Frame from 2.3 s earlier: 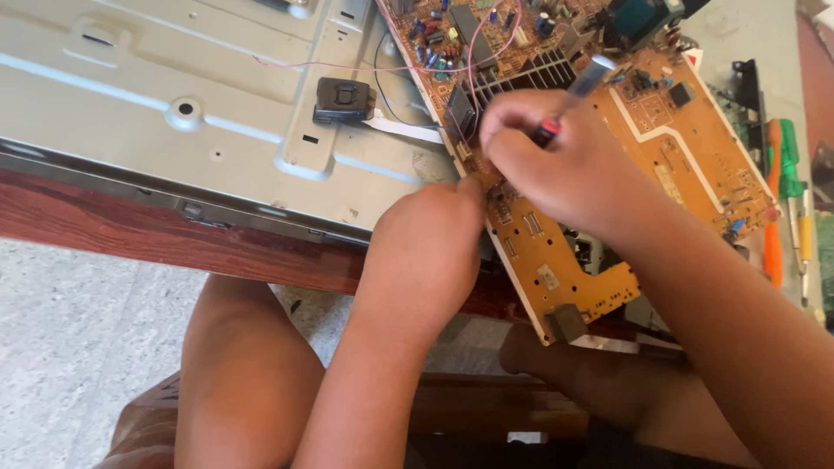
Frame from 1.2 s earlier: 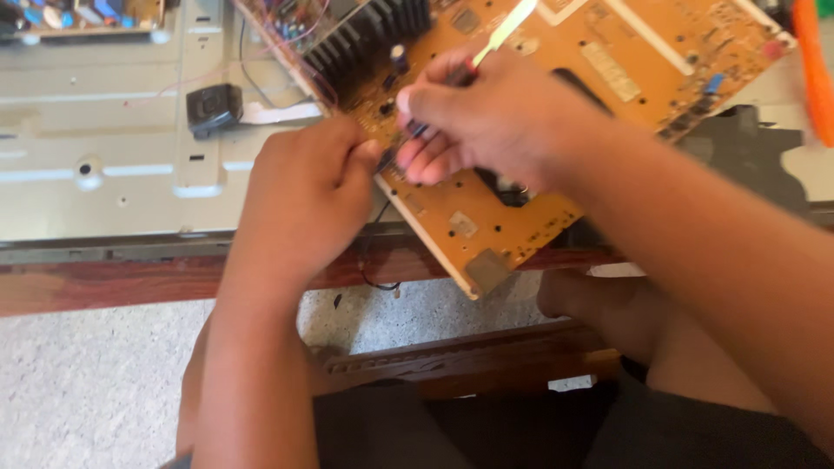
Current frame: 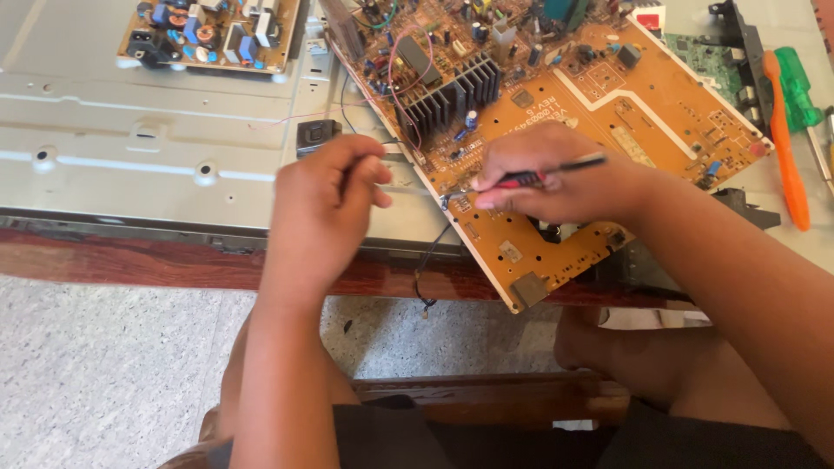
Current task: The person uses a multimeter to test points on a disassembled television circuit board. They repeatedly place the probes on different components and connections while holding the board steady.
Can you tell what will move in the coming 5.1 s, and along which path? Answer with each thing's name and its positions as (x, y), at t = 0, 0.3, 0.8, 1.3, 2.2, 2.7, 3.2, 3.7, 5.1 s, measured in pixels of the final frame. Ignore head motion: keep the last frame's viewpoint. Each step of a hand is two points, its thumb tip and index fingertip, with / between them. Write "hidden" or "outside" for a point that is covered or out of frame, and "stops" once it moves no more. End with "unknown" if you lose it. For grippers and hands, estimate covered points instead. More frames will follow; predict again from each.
metal pry tool with red and black handle: (519, 181) (518, 234) (587, 152) (617, 129) (487, 188) hidden hidden hidden (545, 126)
small blue capacitor: (446, 202) (446, 202) (446, 202) (446, 202) (434, 218) hidden hidden hidden hidden
left hand: (372, 163)/(380, 155) (440, 241)/(443, 188) (400, 216)/(403, 182) (417, 226)/(409, 210) (399, 184)/(392, 183) (339, 193)/(352, 186) (334, 203)/(345, 195) (339, 195)/(348, 191) (416, 208)/(418, 212)
right hand: (477, 205)/(487, 197) (500, 249)/(475, 239) (559, 162)/(550, 161) (583, 143)/(577, 134) (456, 219)/(479, 211) (655, 64)/(680, 74) (625, 34)/(639, 38) (607, 51)/(616, 58) (552, 86)/(547, 121)

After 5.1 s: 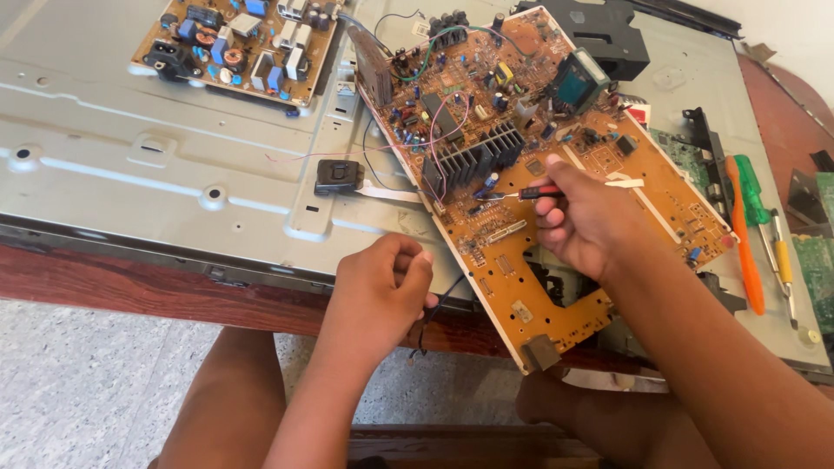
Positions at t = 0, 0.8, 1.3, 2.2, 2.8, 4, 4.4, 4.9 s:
metal pry tool with red and black handle: (545, 191) (542, 180) (528, 174) (535, 185) (521, 188) (528, 203) stops
left hand: (427, 257)/(424, 259) (470, 269)/(463, 258) (458, 271)/(458, 255) (452, 271)/(447, 250) (457, 262)/(466, 247) (469, 197)/(465, 184) (453, 194)/(455, 193) (416, 226)/(439, 186)
right hand: (553, 158)/(547, 188) (535, 141)/(530, 173) (528, 143)/(524, 176) (537, 146)/(533, 181) (530, 149)/(515, 179) (537, 167)/(519, 192) (540, 169)/(523, 199) (533, 173)/(523, 207)

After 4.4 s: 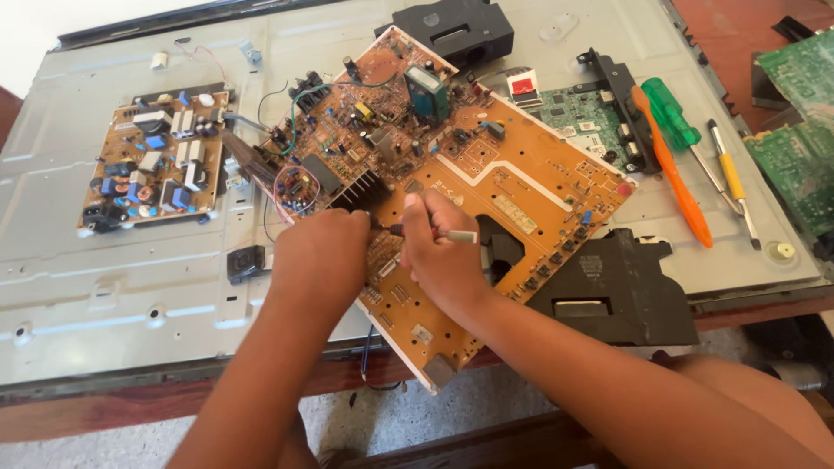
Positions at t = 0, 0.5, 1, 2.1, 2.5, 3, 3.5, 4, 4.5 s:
metal pry tool with red and black handle: (413, 232) (408, 235) (402, 245) (400, 235) (405, 209) (397, 217) (393, 237) (397, 240) (399, 197)
left hand: (353, 242)/(356, 240) (324, 286)/(333, 242) (335, 298)/(346, 238) (342, 296)/(350, 241) (345, 298)/(348, 239) (346, 303)/(347, 241) (347, 301)/(349, 243) (348, 306)/(351, 241) (342, 298)/(347, 242)
right hand: (408, 200)/(406, 231) (403, 206)/(409, 239) (393, 213)/(402, 243) (383, 215)/(390, 235) (404, 185)/(402, 202) (383, 196)/(390, 215) (358, 234)/(385, 230) (368, 246)/(397, 239) (384, 161)/(373, 175)

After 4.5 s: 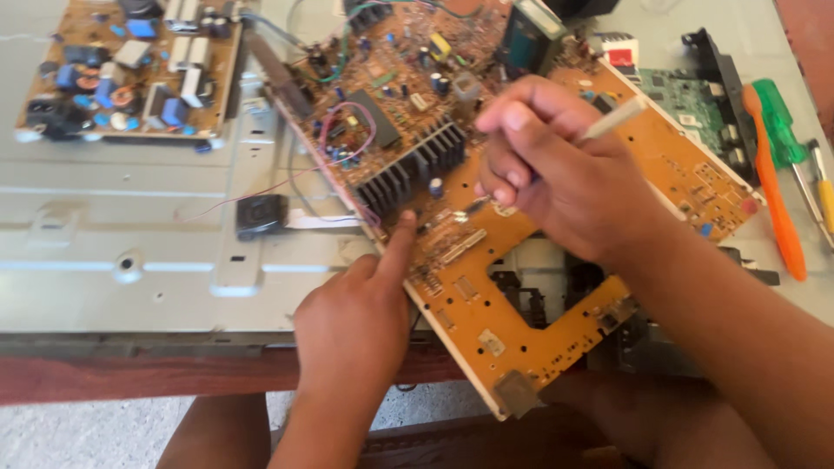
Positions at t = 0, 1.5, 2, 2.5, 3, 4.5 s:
metal pry tool with red and black handle: (526, 176) (476, 178) (504, 187) (498, 210) (503, 191) (503, 167)
left hand: (388, 288)/(407, 218) (395, 285)/(412, 211) (403, 300)/(412, 212) (407, 300)/(414, 218) (408, 307)/(418, 214) (404, 297)/(411, 216)
right hand: (517, 120)/(494, 138) (447, 124)/(452, 157) (491, 131)/(485, 187) (458, 164)/(472, 210) (485, 144)/(484, 191) (483, 128)/(484, 173)

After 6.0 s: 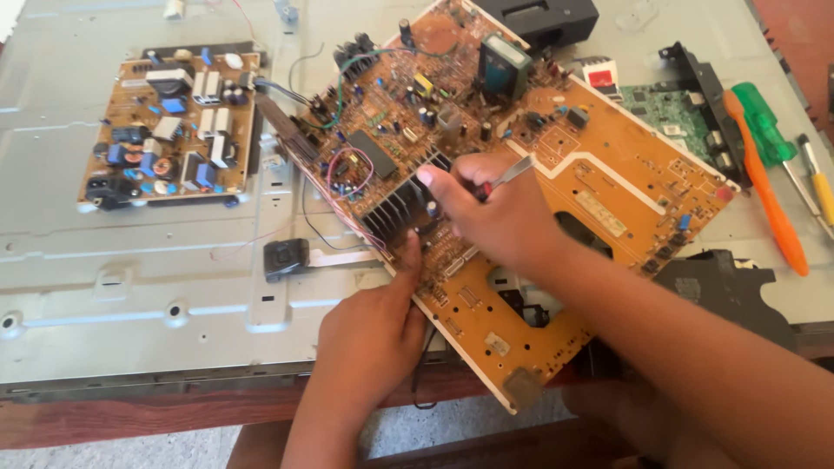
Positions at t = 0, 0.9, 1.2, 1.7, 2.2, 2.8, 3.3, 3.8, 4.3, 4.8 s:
metal pry tool with red and black handle: (474, 195) (488, 196) (484, 196) (496, 201) (498, 203) (488, 213) (477, 216) (459, 195) (465, 204) (470, 212)
left hand: (414, 311)/(415, 226) (420, 316)/(401, 247) (409, 311)/(409, 243) (410, 306)/(407, 232) (404, 317)/(419, 236) (403, 308)/(410, 242) (406, 291)/(394, 233) (403, 290)/(404, 235) (406, 291)/(407, 238) (412, 291)/(399, 236)
right hand: (428, 177)/(450, 213) (490, 172)/(490, 178) (493, 175)/(492, 182) (504, 182)/(502, 186) (506, 182)/(508, 189) (497, 199)/(497, 202) (479, 203)/(480, 207) (450, 175)/(458, 184) (464, 180)/(466, 191) (476, 177)/(467, 207)

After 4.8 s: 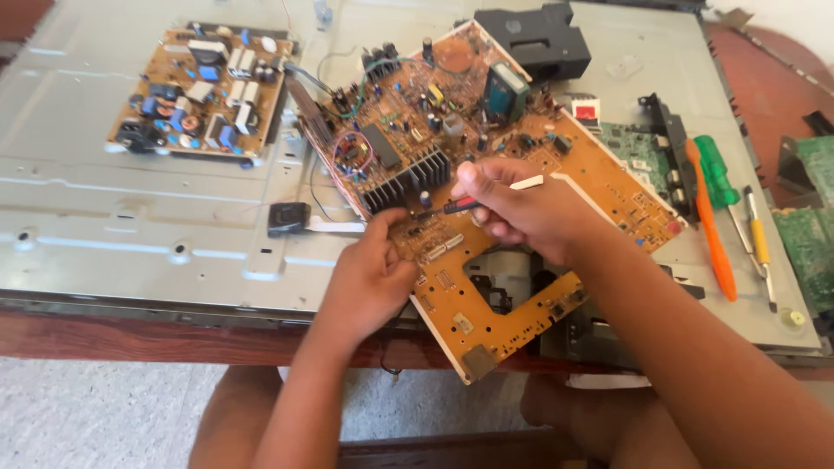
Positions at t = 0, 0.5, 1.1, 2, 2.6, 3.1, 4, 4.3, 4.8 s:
metal pry tool with red and black handle: (467, 203) (490, 204) (489, 215) (490, 235) (482, 233) (484, 221) (485, 225) (479, 224) (474, 217)
left hand: (406, 266)/(401, 218) (409, 269)/(391, 251) (415, 249)/(390, 255) (415, 248)/(394, 248) (399, 244)/(382, 250) (407, 243)/(384, 246) (418, 242)/(415, 213) (421, 239)/(420, 208) (419, 216)/(430, 202)
right hand: (476, 172)/(465, 200) (502, 195)/(508, 208) (469, 227)/(489, 221) (450, 170)/(472, 179) (486, 165)/(480, 190) (463, 185)/(467, 197) (478, 212)/(463, 203) (467, 224)/(457, 206) (489, 233)/(492, 222)

